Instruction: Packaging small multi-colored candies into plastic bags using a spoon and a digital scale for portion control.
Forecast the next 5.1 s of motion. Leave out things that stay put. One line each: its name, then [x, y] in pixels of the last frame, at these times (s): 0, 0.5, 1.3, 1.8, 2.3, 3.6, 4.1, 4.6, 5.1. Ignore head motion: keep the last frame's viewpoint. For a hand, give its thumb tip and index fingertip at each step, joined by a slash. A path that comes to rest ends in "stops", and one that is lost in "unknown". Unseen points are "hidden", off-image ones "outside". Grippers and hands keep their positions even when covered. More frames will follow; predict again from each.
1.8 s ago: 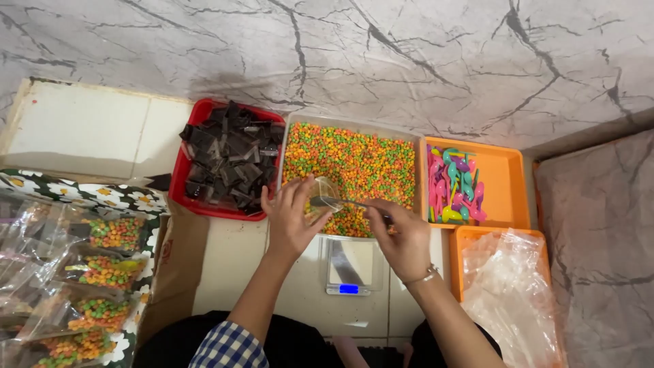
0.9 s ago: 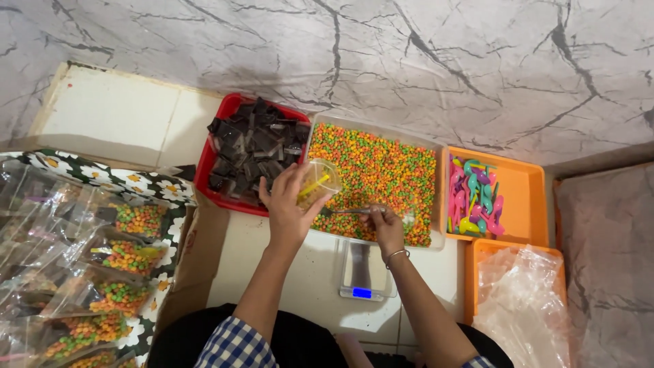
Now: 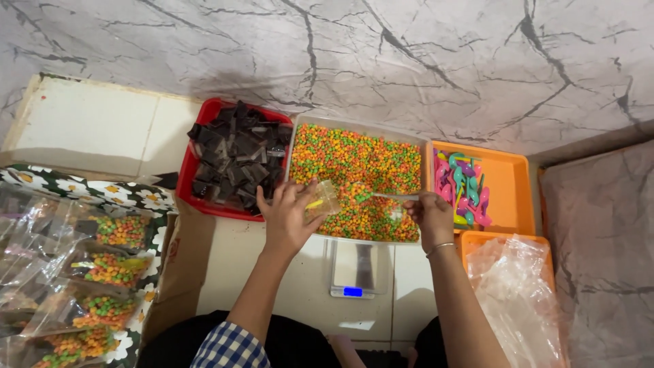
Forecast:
metal spoon: [386, 195] [364, 194] [348, 223] [350, 167] [356, 211] [347, 189] [366, 206] [337, 223] [354, 218]
clear plastic bag with candies and yellow spoon: [321, 200] [324, 201] [292, 182] [293, 178] [306, 183] [310, 192] [287, 183] [288, 182] [311, 191]
left hand: [325, 216]/[316, 182] [330, 218]/[316, 181] [305, 192]/[279, 169] [304, 190]/[280, 164] [317, 198]/[292, 163] [324, 205]/[301, 173] [299, 194]/[282, 173] [302, 192]/[273, 172] [317, 201]/[301, 171]
right hand: [424, 196]/[419, 195] [388, 189]/[377, 191] [376, 223]/[369, 229] [379, 179]/[369, 174] [370, 207]/[358, 207] [369, 193]/[360, 191] [405, 212]/[392, 213] [359, 220]/[348, 223] [381, 215]/[371, 215]

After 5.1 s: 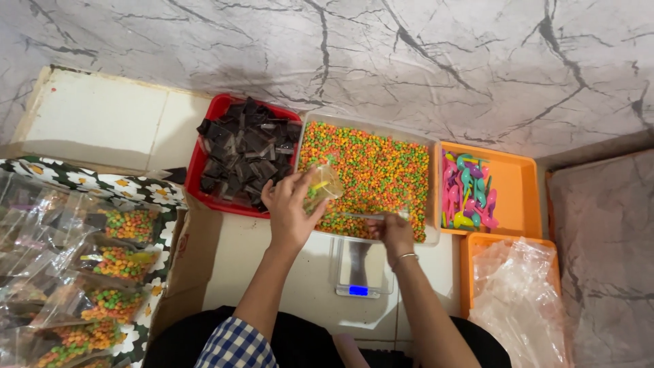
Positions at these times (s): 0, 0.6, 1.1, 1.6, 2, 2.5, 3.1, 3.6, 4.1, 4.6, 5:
metal spoon: [363, 216] [381, 187] [379, 182] [383, 184] [391, 189] [376, 204] [375, 188] stops
clear plastic bag with candies and yellow spoon: [323, 187] [329, 193] [330, 190] [331, 189] [335, 190] [333, 194] [377, 243] [388, 296] [390, 340] [402, 357] [361, 257]
left hand: [329, 198]/[314, 167] [333, 209]/[323, 174] [334, 204]/[320, 171] [341, 204]/[325, 173] [343, 206]/[328, 177] [352, 211]/[319, 170] [373, 259]/[357, 234] [374, 315]/[376, 310] [372, 360]/[366, 351] [389, 343]/[376, 340] [340, 253]/[330, 251]
right hand: [389, 214]/[379, 213] [428, 185]/[415, 182] [417, 175]/[401, 177] [432, 179]/[421, 177] [434, 195]/[428, 195] [393, 228]/[417, 215] [386, 260]/[387, 254] [404, 296]/[402, 291] [412, 328]/[411, 326] [420, 320]/[421, 305] [457, 326]/[455, 321]

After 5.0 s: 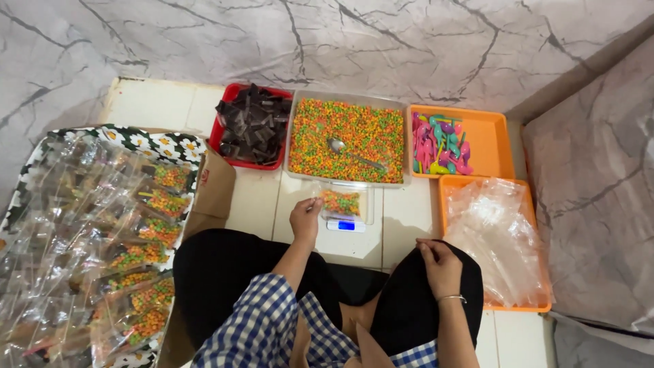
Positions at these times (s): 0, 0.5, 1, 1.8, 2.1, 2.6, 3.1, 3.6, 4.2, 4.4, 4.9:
clear plastic bag with candies and yellow spoon: [340, 203] [336, 204] [336, 204] [308, 205] [273, 202] [236, 193] [239, 187] stops
left hand: [321, 200]/[316, 202] [307, 199]/[301, 203] [312, 204]/[305, 208] [305, 206]/[302, 206] [294, 220]/[251, 175] [239, 191]/[215, 178] [240, 186]/[216, 175] [241, 189]/[218, 175] stops
right hand: [421, 246]/[420, 244] [414, 245]/[411, 243] [414, 246]/[412, 244] [332, 216]/[312, 200] [297, 207]/[271, 190] [269, 172]/[255, 167] [259, 170]/[250, 161] [255, 131]/[254, 126] [260, 161]/[254, 157] [264, 154]/[265, 157] [270, 162]/[271, 158]

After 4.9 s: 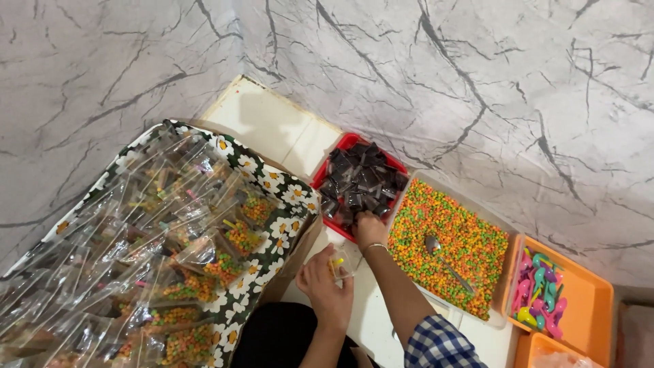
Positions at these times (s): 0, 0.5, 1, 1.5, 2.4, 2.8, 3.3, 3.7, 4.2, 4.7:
clear plastic bag with candies and yellow spoon: [338, 266] [341, 265] [345, 272] [371, 311] outside outside outside outside outside outside
small dark chocolate sachet: [357, 216] [370, 216] [379, 222] [394, 298] outside outside outside outside hidden hidden
left hand: [343, 273]/[332, 248] [351, 278]/[335, 247] [348, 280]/[338, 250] [384, 324]/[372, 282] outside outside outside outside outside outside
right hand: [357, 226]/[359, 222] [381, 216]/[379, 213] [394, 222]/[391, 209] [411, 303]/[411, 289] outside outside outside outside outside outside

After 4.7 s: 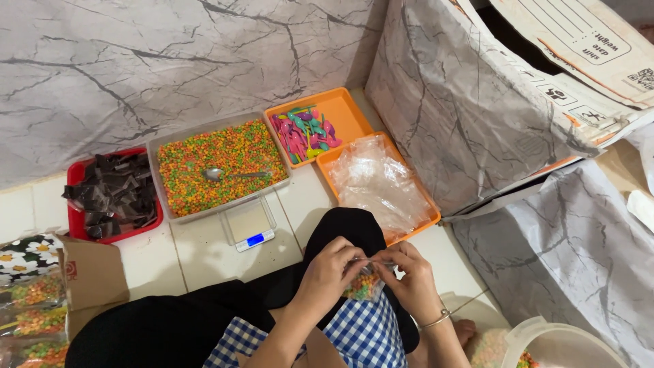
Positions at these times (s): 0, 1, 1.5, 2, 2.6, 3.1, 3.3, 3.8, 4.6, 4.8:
clear plastic bag with candies and yellow spoon: [364, 280] [207, 280] outside outside hidden hidden hidden hidden hidden hidden
small dark chocolate sachet: hidden [208, 281] outside hidden hidden hidden hidden hidden hidden hidden
small clear plastic bag: hidden hidden hidden hidden hidden hidden [401, 206] [354, 225] [313, 255] [315, 250]
left hand: [364, 265]/[361, 262] [201, 273]/[200, 267] outside outside [204, 293]/[201, 289] [191, 309]/[192, 304] [189, 311]/[189, 308] [307, 268]/[286, 235] [333, 262]/[296, 219] [338, 268]/[291, 217]

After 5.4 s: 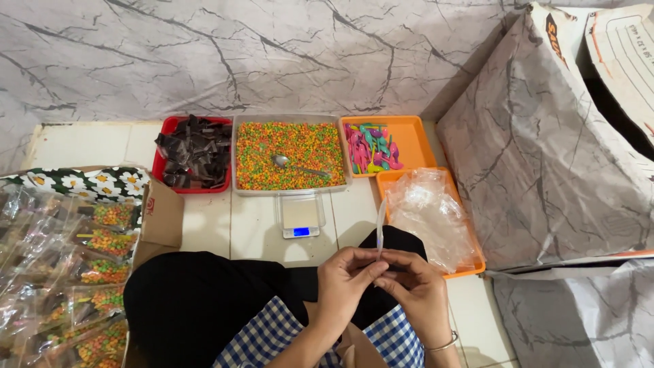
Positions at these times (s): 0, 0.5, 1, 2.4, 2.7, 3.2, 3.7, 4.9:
metal spoon: [300, 168] [300, 168] [300, 168] [300, 168] [300, 168] [300, 168] [300, 168] [315, 181]
small clear plastic bag: [381, 233] [356, 249] [362, 244] [374, 194] [368, 190] [362, 181] [320, 188] [242, 155]
small yellow plastic spoon: [373, 162] [373, 162] [373, 162] [373, 162] [374, 166] [388, 130] [326, 144] [221, 132]
left hand: [382, 267]/[379, 258] [376, 268]/[370, 274] [386, 275]/[381, 277] [375, 204]/[373, 186] [367, 204]/[365, 183] [365, 195]/[354, 170] [329, 198]/[319, 167] [254, 159]/[233, 140]
right hand: [378, 282]/[384, 257] [392, 267]/[398, 268] [386, 275]/[384, 264] [375, 191]/[373, 187] [362, 187]/[365, 186] [391, 168]/[379, 164] [333, 190]/[330, 183] [327, 190]/[333, 186]

